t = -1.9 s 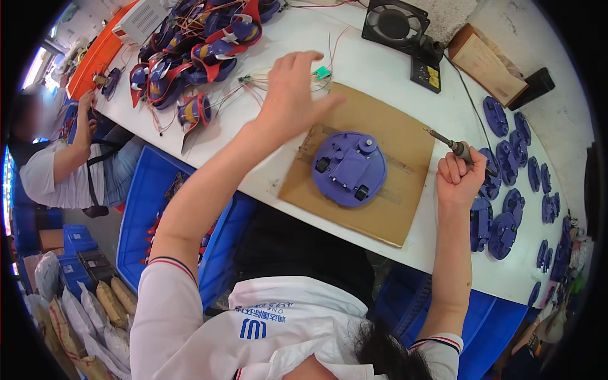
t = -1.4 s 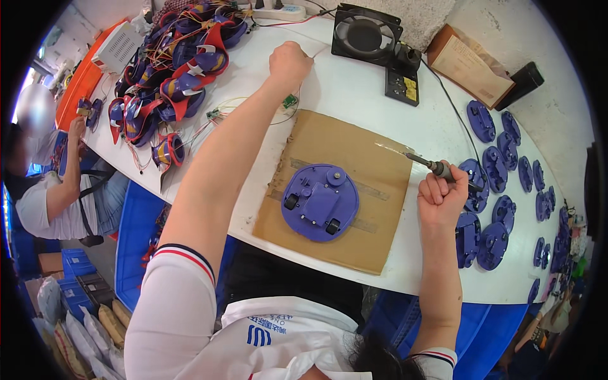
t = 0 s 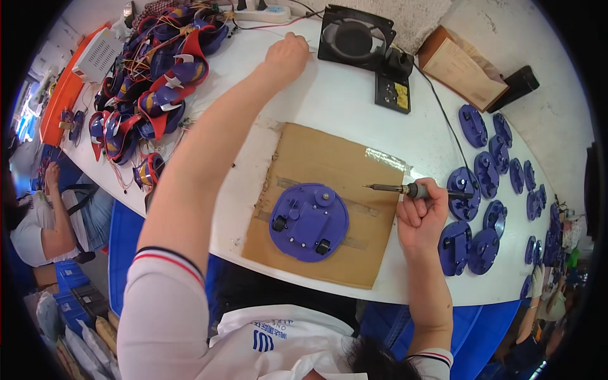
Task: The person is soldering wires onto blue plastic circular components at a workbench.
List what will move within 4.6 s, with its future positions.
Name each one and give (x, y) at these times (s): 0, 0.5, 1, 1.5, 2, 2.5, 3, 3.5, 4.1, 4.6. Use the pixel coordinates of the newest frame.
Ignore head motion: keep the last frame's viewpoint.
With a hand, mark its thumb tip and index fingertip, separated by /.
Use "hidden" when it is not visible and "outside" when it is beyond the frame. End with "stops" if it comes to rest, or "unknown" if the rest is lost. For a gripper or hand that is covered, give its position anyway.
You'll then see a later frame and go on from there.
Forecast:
soldering iron: (416, 191) (398, 199) (392, 203) (390, 203) (391, 203) (392, 203) (393, 202) (396, 201) (403, 209) (370, 222)
left hand: (304, 52)/(298, 46) (290, 198)/(289, 193) (307, 221)/(305, 219) (307, 221)/(308, 217) (308, 219)/(308, 215) (309, 219)/(309, 215) (310, 218)/(310, 216) (310, 217)/(309, 216) (272, 219)/(269, 218) (226, 207)/(240, 220)
right hand: (432, 180)/(420, 186) (415, 187)/(404, 196) (409, 193)/(399, 199) (406, 193)/(396, 199) unknown

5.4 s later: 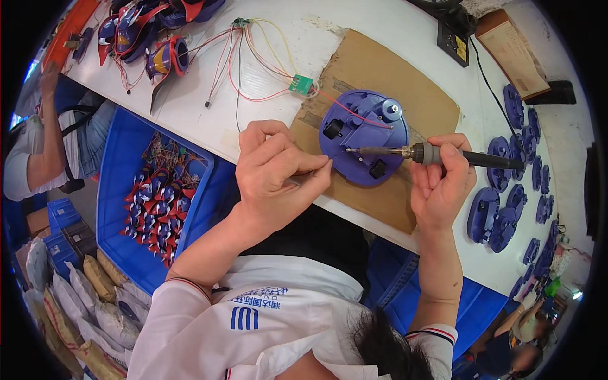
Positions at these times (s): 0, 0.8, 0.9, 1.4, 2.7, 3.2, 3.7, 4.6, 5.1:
soldering iron: (427, 153) (426, 153) (427, 154) (438, 151) (483, 148) (480, 147) (477, 150) (526, 151) (473, 136)
blue round plastic base: (364, 138) (364, 138) (364, 138) (364, 138) (364, 138) (313, 60) outside outside outside
blue round plastic base: (483, 215) (483, 215) (483, 215) (483, 215) (483, 215) (483, 215) (483, 215) (441, 166) (353, 138)
purple and red toy head with wires: (166, 59) (166, 59) (166, 59) (166, 59) (166, 59) (285, 36) outside hidden hidden
left hand: (319, 162)/(320, 161) (323, 164)/(323, 166) (324, 163)/(323, 166) (326, 161)/(325, 164) (239, 51)/(215, 35) (307, 67)/(277, 10) outside (417, 199)/(456, 156) (330, 192)/(339, 98)
right hand: (448, 143)/(433, 147) (448, 143)/(433, 147) (449, 144)/(434, 148) (460, 145)/(445, 147) (498, 147)/(489, 143) (493, 144)/(483, 140) (492, 146)/(482, 143) (533, 148)/(530, 150) (486, 132)/(476, 128)

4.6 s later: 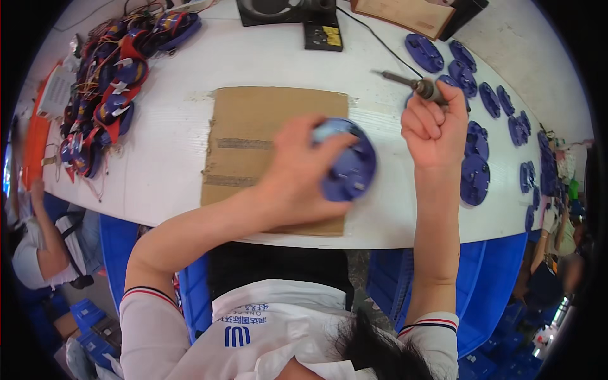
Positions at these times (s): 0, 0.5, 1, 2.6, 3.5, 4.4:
soldering iron: (428, 90) (367, 112) (389, 108) (384, 107) (371, 115) (312, 138)
blue round plastic base: (342, 160) (248, 178) (262, 150) (253, 158) stops
purple and red toy head with wires: hidden hidden hidden (72, 146) (112, 157) (112, 157)
left hand: (340, 198)/(350, 143) (253, 227)/(221, 154) (295, 169)/(247, 119) (48, 178)/(37, 122) (239, 73)/(232, 73) (223, 187)/(217, 175)
right hand: (438, 82)/(430, 86) (379, 99)/(366, 103) (398, 98)/(389, 104) (393, 98)/(385, 103) (385, 101)/(371, 104) (326, 119)/(317, 129)

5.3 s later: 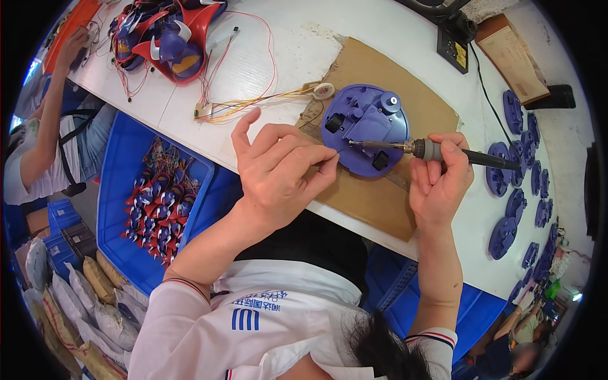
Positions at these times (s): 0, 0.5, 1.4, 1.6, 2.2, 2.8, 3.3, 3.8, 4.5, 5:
soldering iron: (427, 149) (425, 150) (428, 149) (435, 149) (451, 147) (465, 138) (455, 140) (446, 140) stops
left hand: (323, 155)/(323, 155) (323, 155)/(323, 157) (326, 153)/(325, 154) (326, 154)/(324, 155) (296, 64)/(271, 57) (332, 35)/(331, 30) (362, 12)/(360, 5) (364, 112)/(368, 101) (363, 124)/(365, 117) (364, 120)/(370, 114)
right hand: (448, 141)/(436, 145) (446, 140)/(433, 144) (449, 142)/(434, 144) (456, 142)/(443, 144) (473, 141)/(457, 141) (483, 132)/(469, 131) (471, 135)/(459, 136) (467, 134)/(452, 134) stops

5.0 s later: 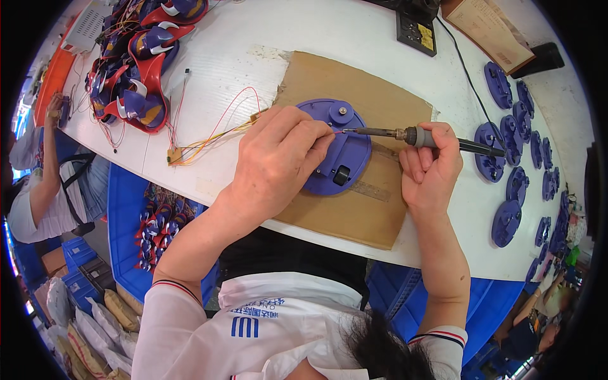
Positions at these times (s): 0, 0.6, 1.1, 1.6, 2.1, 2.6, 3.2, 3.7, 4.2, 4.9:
soldering iron: (419, 137) (419, 138) (424, 137) (435, 135) (442, 132) (442, 132) (443, 133) (501, 106) (497, 130) (452, 130)
blue round plastic base: (330, 146) (330, 146) (330, 146) (330, 146) (250, 102) (265, 100) outside hidden hidden hidden
blue round plastic base: (489, 151) (489, 151) (489, 151) (489, 151) (489, 151) (489, 151) (489, 151) (458, 153) (406, 159) (301, 130)
purple and red toy head with wires: (143, 103) (143, 103) (143, 103) (143, 103) (143, 103) (240, 78) hidden hidden hidden hidden
left hand: (322, 136)/(323, 130) (323, 139)/(322, 131) (323, 140)/(324, 132) (338, 174)/(337, 104) (181, 93)/(136, 81) (272, 109)/(226, 46) unknown
right hand: (440, 125)/(424, 129) (440, 128)/(425, 132) (444, 129)/(429, 131) (453, 127)/(438, 126) (456, 124)/(444, 125) (455, 125)/(445, 126) (456, 125)/(444, 124) (512, 105)/(504, 107) (509, 125)/(500, 125) (463, 124)/(458, 135)

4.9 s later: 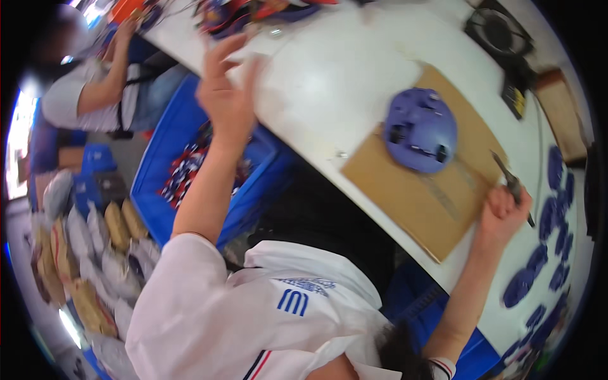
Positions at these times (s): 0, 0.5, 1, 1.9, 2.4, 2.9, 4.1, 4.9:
soldering iron: (513, 186) (525, 190) (519, 188) (510, 183) (510, 183) (503, 182) (476, 178) (474, 178)
purple and red toy head with wires: hidden hidden hidden (111, 6) (281, 19) (286, 28) stops
left hand: (265, 76)/(248, 47) (221, 154)/(209, 145) (227, 167)/(216, 145) (55, 95)/outside (296, 53)/(311, 50) (347, 217)/(367, 209) (387, 155)/(389, 151) (389, 158)/(386, 165)
right hand: (523, 185)/(517, 192) (531, 189)/(525, 192) (528, 188)/(521, 189) (519, 180)/(513, 178) (520, 180)/(513, 178) (517, 179)/(507, 175) (494, 174)/(483, 175) (493, 175)/(480, 175)

